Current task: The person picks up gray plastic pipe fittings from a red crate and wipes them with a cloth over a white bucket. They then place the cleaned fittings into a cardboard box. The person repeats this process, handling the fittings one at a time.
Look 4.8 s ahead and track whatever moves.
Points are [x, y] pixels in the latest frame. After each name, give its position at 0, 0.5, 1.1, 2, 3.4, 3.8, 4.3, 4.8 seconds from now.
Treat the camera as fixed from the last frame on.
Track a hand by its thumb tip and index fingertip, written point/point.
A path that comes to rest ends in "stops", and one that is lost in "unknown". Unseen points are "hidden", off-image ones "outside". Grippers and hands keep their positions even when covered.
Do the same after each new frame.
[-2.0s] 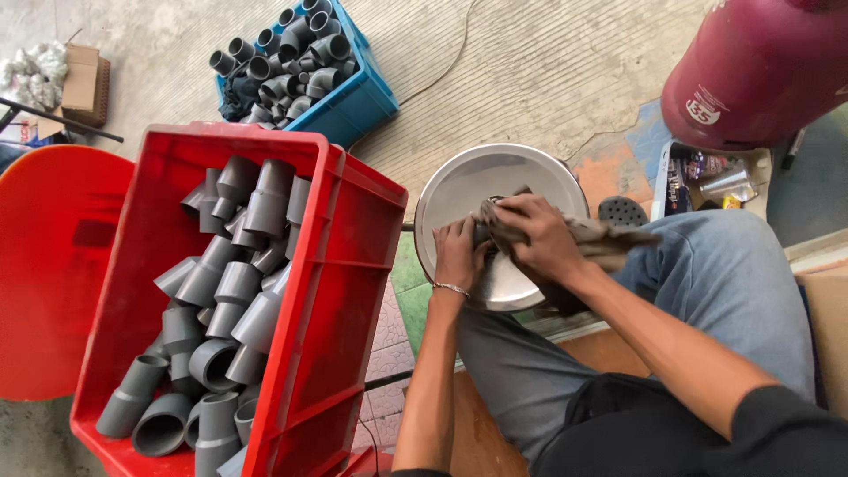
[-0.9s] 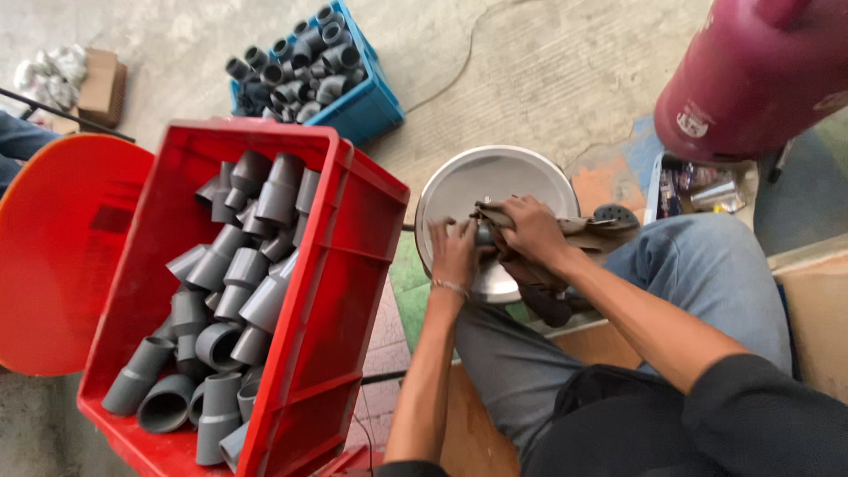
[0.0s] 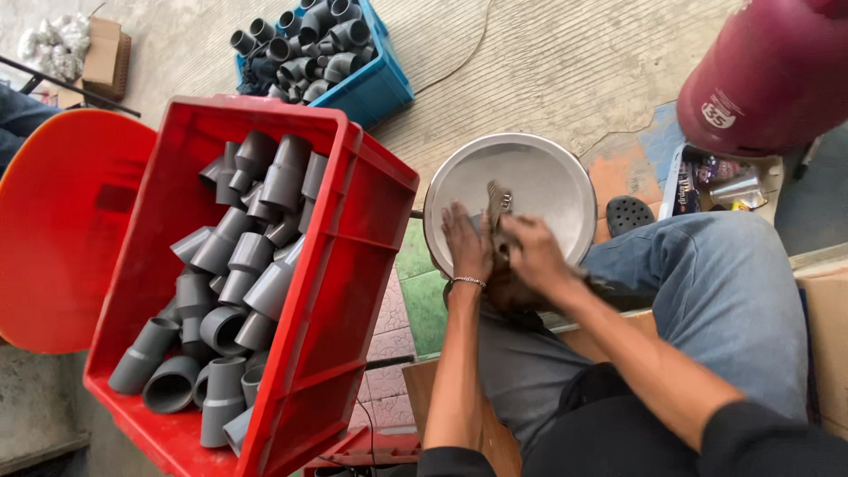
brown wiping cloth: [504, 258] [504, 253] [506, 238] [505, 239] [517, 197] stops
gray pipe reducer fitting: [478, 228] [480, 231] [481, 225] [482, 226] [473, 236] [469, 251] [418, 234] [229, 331]
left hand: [488, 216]/[459, 203] [480, 217]/[464, 200] [486, 219]/[470, 202] [485, 222]/[469, 200] [491, 241]/[460, 236] [472, 269]/[461, 248] [424, 253]/[412, 239] [251, 341]/[230, 324]
right hand: [510, 237]/[494, 225] [510, 242]/[495, 228] [501, 213]/[495, 199] [496, 205]/[490, 189] [470, 220]/[483, 209] [488, 259]/[465, 245] [441, 252]/[411, 227] [259, 348]/[249, 315]

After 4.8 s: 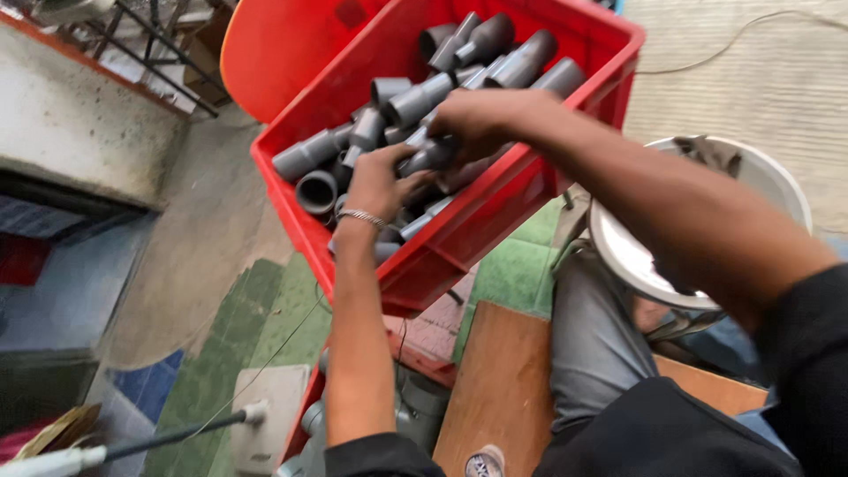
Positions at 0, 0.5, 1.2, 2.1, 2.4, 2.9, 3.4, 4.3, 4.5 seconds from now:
brown wiping cloth: [709, 159] [709, 159] [709, 159] [709, 159] [709, 159] [709, 159] [709, 159] [696, 243] [684, 248]
gray pipe reducer fitting: [427, 156] [407, 195] hidden hidden hidden hidden hidden [414, 200] [414, 200]
gray pipe reducer fitting: hidden hidden hidden hidden outside outside outside [674, 232] [657, 224]
left hand: [436, 176]/[424, 153] [411, 217]/[405, 204] [639, 203]/[659, 187] outside outside outside outside [682, 236]/[654, 206] [662, 228]/[638, 207]
right hand: [447, 183]/[449, 154] [424, 203]/[413, 191] [676, 196]/[671, 179] outside outside outside outside [701, 264]/[713, 165] [694, 226]/[701, 183]

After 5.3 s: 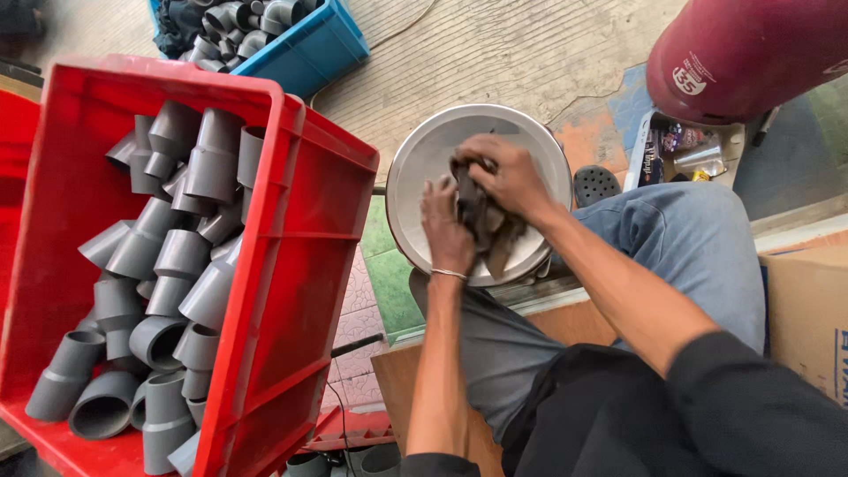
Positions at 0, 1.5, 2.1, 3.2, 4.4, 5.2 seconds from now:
brown wiping cloth: [485, 209] [493, 217] [510, 182] [561, 191] [551, 169] [549, 178]
gray pipe reducer fitting: [458, 212] [459, 199] [464, 206] [466, 188] [474, 192] [465, 187]
left hand: [450, 210]/[460, 184] [450, 185]/[446, 178] [450, 185]/[445, 174] [453, 182]/[458, 176] [460, 179]/[459, 171] [451, 173]/[446, 161]
right hand: [467, 162]/[459, 150] [476, 201]/[486, 149] [476, 163]/[488, 155] [480, 208]/[482, 189] [482, 178]/[481, 168] [477, 194]/[476, 178]

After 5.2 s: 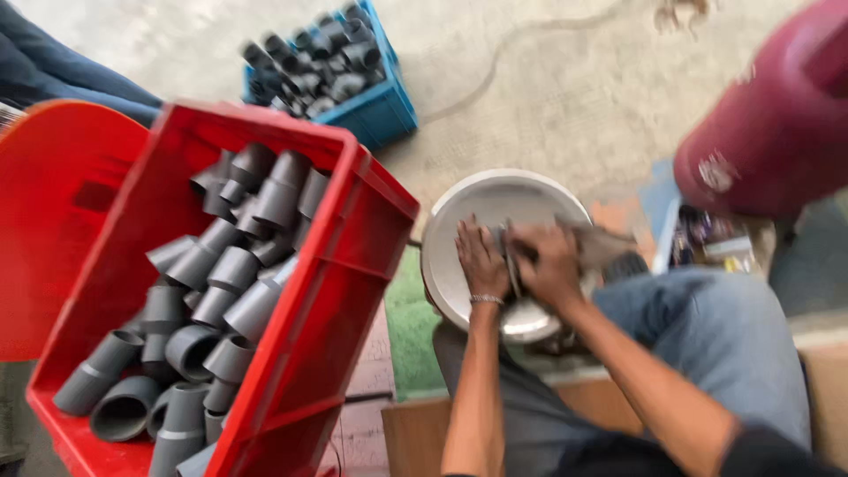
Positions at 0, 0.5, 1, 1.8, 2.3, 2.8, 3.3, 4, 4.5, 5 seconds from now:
brown wiping cloth: [576, 249] [581, 252] [585, 222] [573, 232] [568, 260] [567, 222] [571, 275] [568, 226] [572, 240] [563, 229]
right hand: [508, 252]/[508, 237] [513, 240]/[519, 234] [511, 213]/[519, 204] [503, 220]/[513, 211] [509, 257]/[516, 247] [495, 211]/[501, 198] [506, 274]/[511, 261] [497, 221]/[501, 209] [503, 229]/[508, 219] [508, 245]/[511, 214]

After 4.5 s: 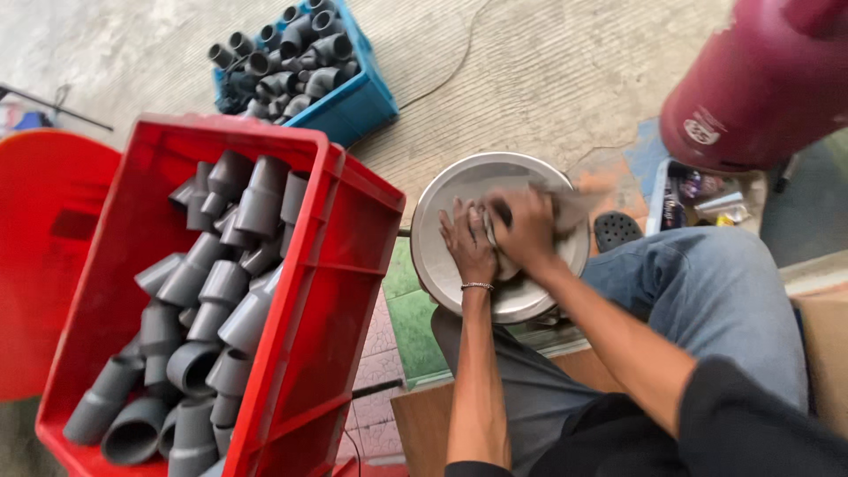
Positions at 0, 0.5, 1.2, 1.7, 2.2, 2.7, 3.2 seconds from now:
brown wiping cloth: [556, 215] [546, 205] [565, 206] [567, 222] [555, 190] [561, 219] [556, 201]
left hand: [475, 213]/[471, 200] [475, 212]/[468, 197] [494, 222]/[465, 207] [474, 214]/[475, 204] [472, 216]/[470, 204] [477, 214]/[480, 211] [466, 220]/[464, 210]
right hand: [486, 211]/[490, 200] [493, 227]/[493, 195] [497, 230]/[491, 197] [498, 218]/[509, 214] [490, 192]/[496, 176] [490, 209]/[498, 205] [485, 195]/[493, 189]

